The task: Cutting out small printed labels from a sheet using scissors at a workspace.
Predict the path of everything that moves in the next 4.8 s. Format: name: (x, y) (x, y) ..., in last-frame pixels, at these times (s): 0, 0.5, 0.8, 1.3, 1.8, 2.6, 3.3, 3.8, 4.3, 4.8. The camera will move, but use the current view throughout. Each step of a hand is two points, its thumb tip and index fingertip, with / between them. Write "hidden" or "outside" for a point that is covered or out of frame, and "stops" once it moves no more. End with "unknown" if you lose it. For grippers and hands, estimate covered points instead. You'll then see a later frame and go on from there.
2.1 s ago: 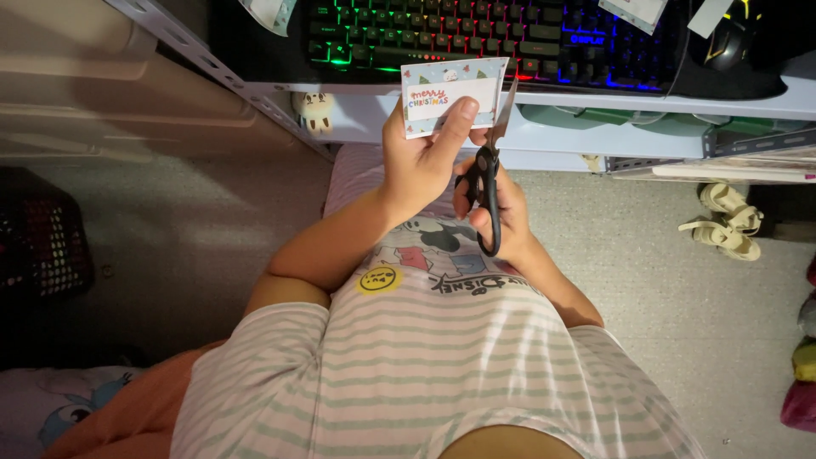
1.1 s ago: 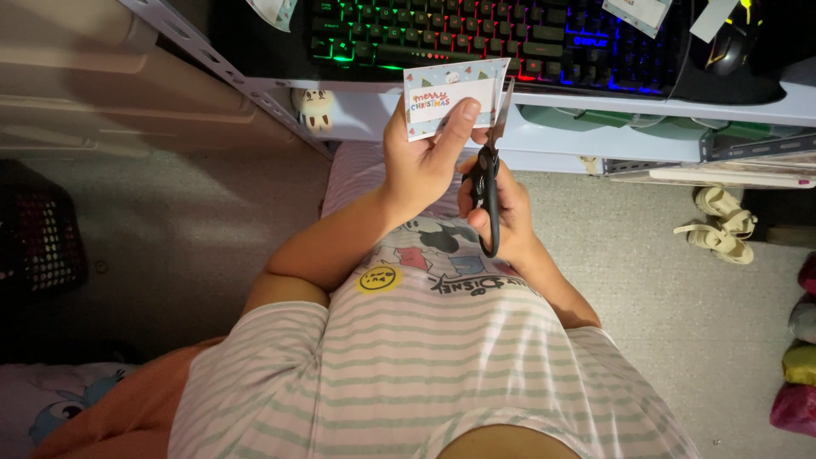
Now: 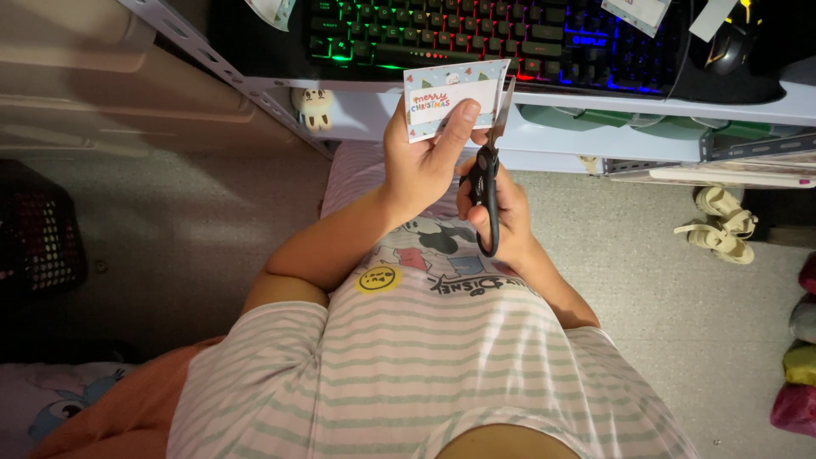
black-handled scissors: (488, 156) (488, 154) (488, 153) (488, 152) (487, 152) (488, 151) (487, 149) (487, 150) (488, 149) (487, 109)
single Merry Christmas label: (454, 99) (453, 99) (454, 99) (453, 97) (452, 98) (454, 100) (452, 100) (452, 102) (453, 102) (449, 57)
left hand: (469, 112)/(467, 101) (470, 112)/(467, 100) (470, 112)/(466, 100) (469, 109)/(466, 101) (469, 109)/(469, 102) (473, 110)/(467, 108) (468, 109)/(463, 105) (465, 107)/(457, 105) (470, 109)/(462, 105) (464, 70)/(461, 56)
right hand: (474, 214)/(461, 174) (473, 211)/(462, 174) (473, 211)/(462, 175) (472, 208)/(463, 175) (469, 205)/(463, 178) (466, 203)/(461, 174) (465, 200)/(459, 173) (466, 199)/(461, 172) (465, 197)/(463, 174) (467, 154)/(464, 137)

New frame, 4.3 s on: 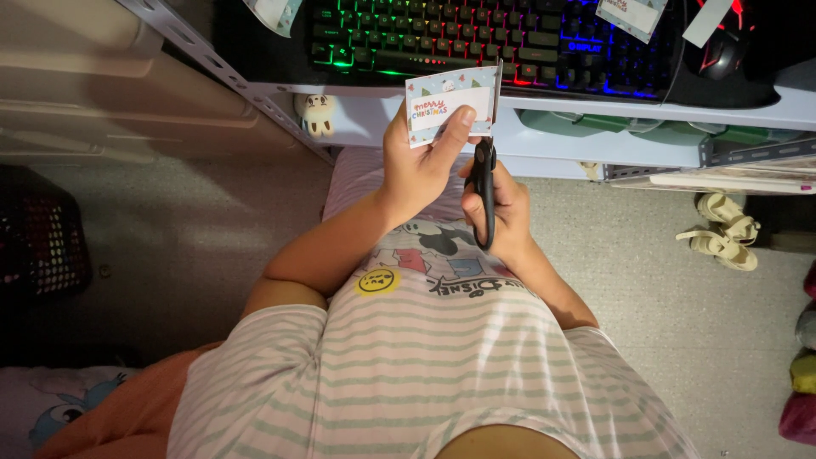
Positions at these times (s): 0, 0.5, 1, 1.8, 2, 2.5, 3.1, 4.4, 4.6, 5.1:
black-handled scissors: (486, 152) (485, 113) (498, 50) (553, 79) (492, 142) stops
single Merry Christmas label: (451, 106) (447, 63) outside (469, 52) (453, 42) (458, 62) (459, 63) (464, 70) stops
left hand: (468, 112)/(460, 108) (462, 76)/(459, 62) (451, 13)/(444, 11) (468, 99)/(472, 38) (472, 86)/(468, 37) (470, 100)/(477, 57) (471, 102)/(477, 59) stops
right hand: (463, 198)/(462, 177) (465, 156)/(462, 140) (471, 81)/(468, 72) (506, 138)/(507, 94) (473, 207)/(461, 149) (471, 213)/(460, 150) (472, 210)/(461, 144) (480, 206)/(459, 161) stops

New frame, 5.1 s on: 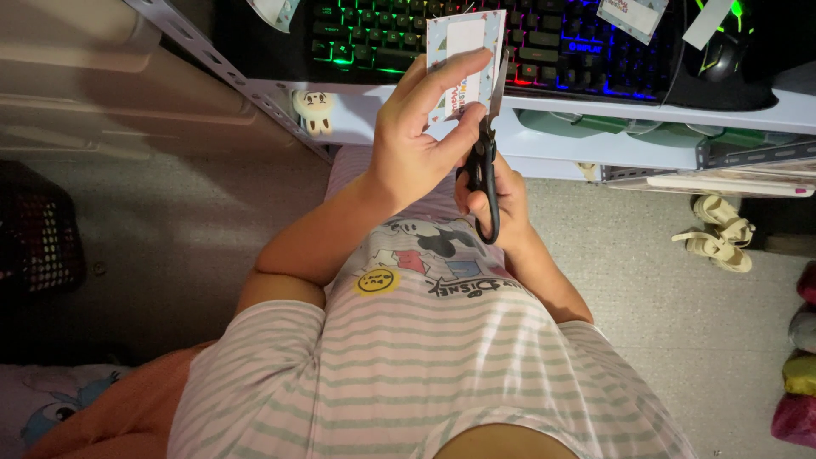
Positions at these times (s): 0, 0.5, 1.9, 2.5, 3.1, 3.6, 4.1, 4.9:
black-handled scissors: (486, 140) (483, 138) (481, 138) (486, 140) (484, 144) (482, 144) (483, 144) (461, 105)
single Merry Christmas label: (463, 66) (459, 65) (459, 73) (464, 82) (464, 93) (461, 93) (463, 95) (435, 47)
left hand: (473, 102)/(479, 59) (468, 100)/(478, 60) (469, 100)/(479, 68) (474, 107)/(483, 76) (468, 98)/(475, 67) (467, 98)/(473, 67) (467, 101)/(474, 70) (442, 53)/(445, 19)
right hand: (476, 199)/(457, 164) (470, 194)/(456, 163) (458, 183)/(455, 160) (458, 178)/(458, 160) (455, 179)/(456, 162) (455, 178)/(455, 163) (460, 178)/(456, 158) (444, 134)/(439, 127)

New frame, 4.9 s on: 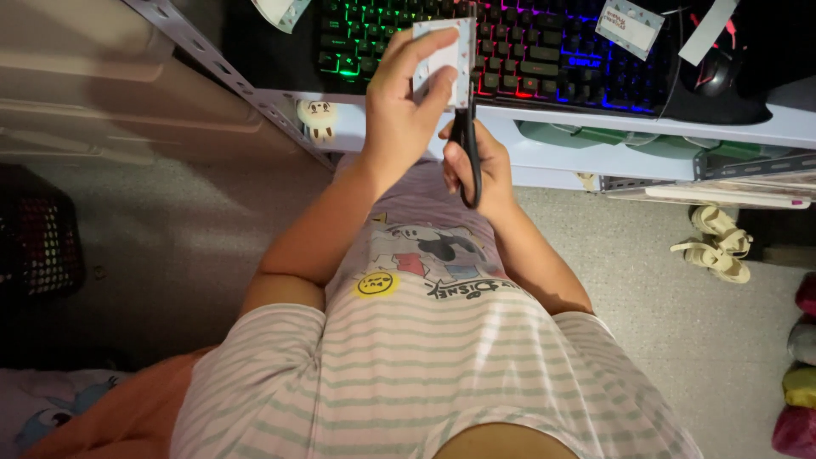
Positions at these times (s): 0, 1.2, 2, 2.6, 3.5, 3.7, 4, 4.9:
black-handled scissors: (465, 117) (581, 155) (521, 155) (651, 148) (645, 137) (649, 120) (547, 181) (524, 198)
single Merry Christmas label: (442, 64) (696, 62) stops
sheet of printed Christmas labels: hidden hidden outside (567, 88) (543, 105) (526, 128) (489, 101) (507, 124)
left hand: (447, 68)/(451, 36) outside/(524, 1) outside (423, 123)/(425, 112) (455, 135)/(460, 65) (465, 165)/(485, 119) (453, 147)/(441, 91) (468, 162)/(467, 106)
right hand: (449, 145)/(443, 138) (553, 184)/(544, 171) (497, 190)/(496, 176) (575, 138)/(601, 131) (553, 163)/(591, 137) (567, 164)/(603, 114) (514, 232)/(512, 173) (489, 237)/(498, 177)

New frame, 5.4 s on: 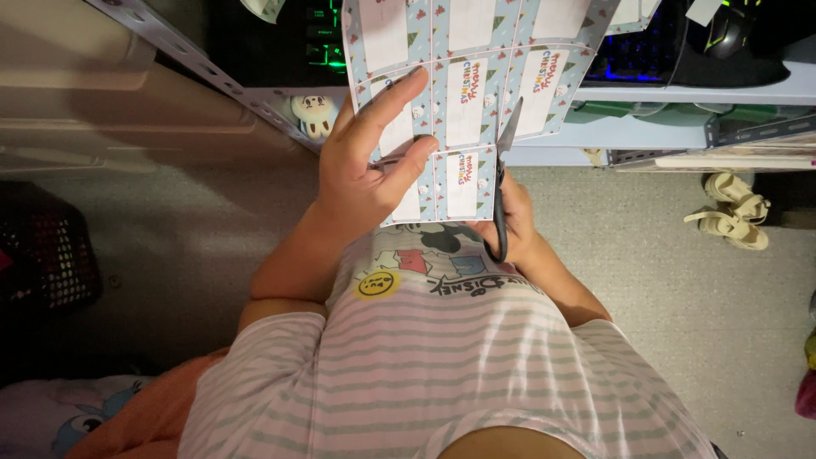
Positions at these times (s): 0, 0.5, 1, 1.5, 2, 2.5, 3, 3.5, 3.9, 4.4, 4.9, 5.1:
black-handled scissors: (500, 172) (497, 170) (497, 170) (497, 170) (495, 170) (497, 170) (517, 167) (515, 169) (518, 170) (518, 172) (501, 170) (499, 172)
sheet of printed Christmas labels: (463, 97) (461, 97) (463, 97) (464, 99) (461, 101) (465, 109) (497, 88) (491, 92) (493, 92) (494, 92) (472, 100) (474, 101)
left hand: (429, 139)/(416, 79) (426, 140)/(413, 79) (429, 140)/(416, 81) (428, 140)/(413, 85) (427, 141)/(411, 88) (430, 150)/(418, 90) (466, 262)/(419, 213) (515, 318)/(463, 232) (526, 347)/(479, 225) (480, 342)/(451, 170) (440, 174)/(411, 98) (444, 174)/(438, 114)
right hand: (466, 214)/(471, 156) (467, 212)/(473, 154) (469, 213)/(469, 165) (469, 212)/(468, 164) (467, 211)/(465, 165) (466, 212)/(465, 169) (477, 215)/(474, 200) (483, 217)/(478, 203) (486, 222)/(477, 203) (481, 221)/(480, 197) (468, 221)/(465, 203) (469, 216)/(469, 197)

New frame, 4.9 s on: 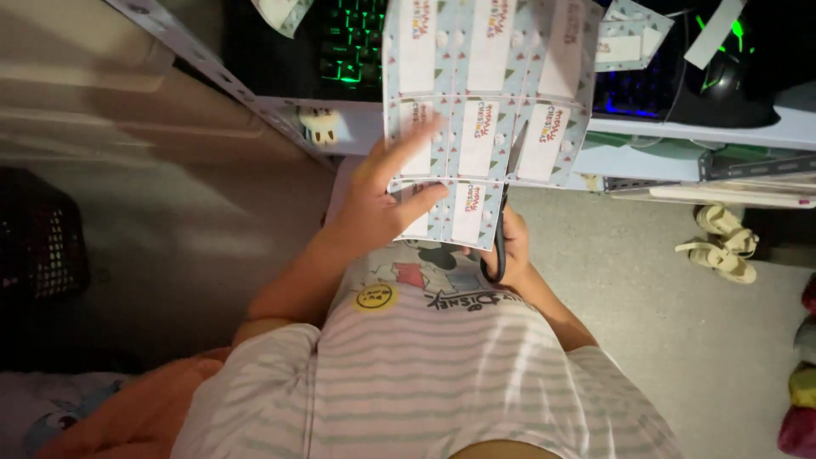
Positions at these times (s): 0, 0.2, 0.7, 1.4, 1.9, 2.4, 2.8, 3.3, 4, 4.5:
left hand: (446, 192)/(424, 118) (449, 192)/(449, 135) (444, 190)/(443, 131) (444, 192)/(444, 129) (445, 194)/(446, 133) (443, 195)/(445, 134) (444, 196)/(446, 135) (442, 192)/(441, 123) (444, 195)/(446, 131) (443, 196)/(445, 131)
right hand: (470, 239)/(468, 222) (472, 234)/(471, 216) (461, 229)/(469, 206) (462, 229)/(467, 205) (466, 226)/(469, 202) (463, 227)/(467, 204) (462, 228)/(466, 206) (475, 227)/(469, 203) (469, 218)/(467, 199) (466, 222)/(469, 202)

